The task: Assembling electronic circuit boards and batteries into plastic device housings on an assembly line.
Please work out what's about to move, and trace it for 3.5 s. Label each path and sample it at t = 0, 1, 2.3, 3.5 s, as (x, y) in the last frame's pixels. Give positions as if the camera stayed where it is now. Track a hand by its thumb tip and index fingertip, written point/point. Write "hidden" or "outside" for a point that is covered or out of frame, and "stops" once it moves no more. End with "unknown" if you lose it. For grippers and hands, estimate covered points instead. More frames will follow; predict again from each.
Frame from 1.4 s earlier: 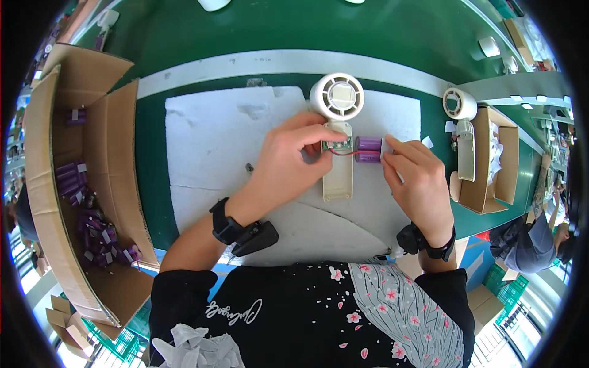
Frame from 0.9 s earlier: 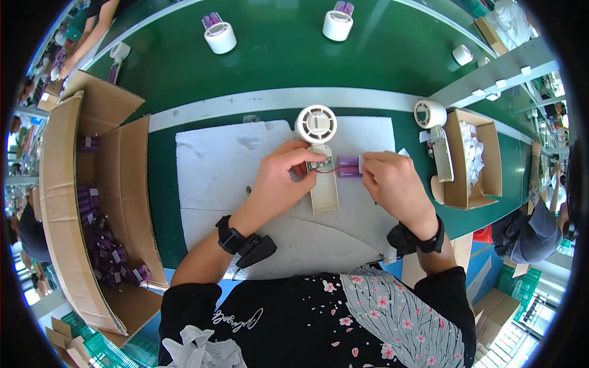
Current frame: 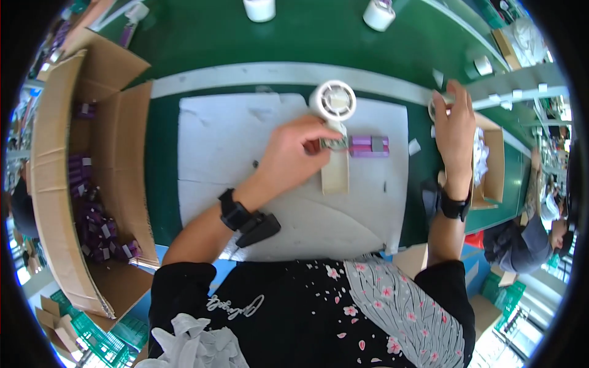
purple battery pack: (370, 146) (372, 172) (335, 168) (333, 162)
left hand: (326, 150)/(337, 137) (328, 150)/(336, 132) (317, 148)/(337, 133) (324, 166)/(336, 132)
right hand: (427, 103)/(434, 90) (384, 213)/(352, 148) (342, 194)/(334, 163) (339, 188)/(338, 151)

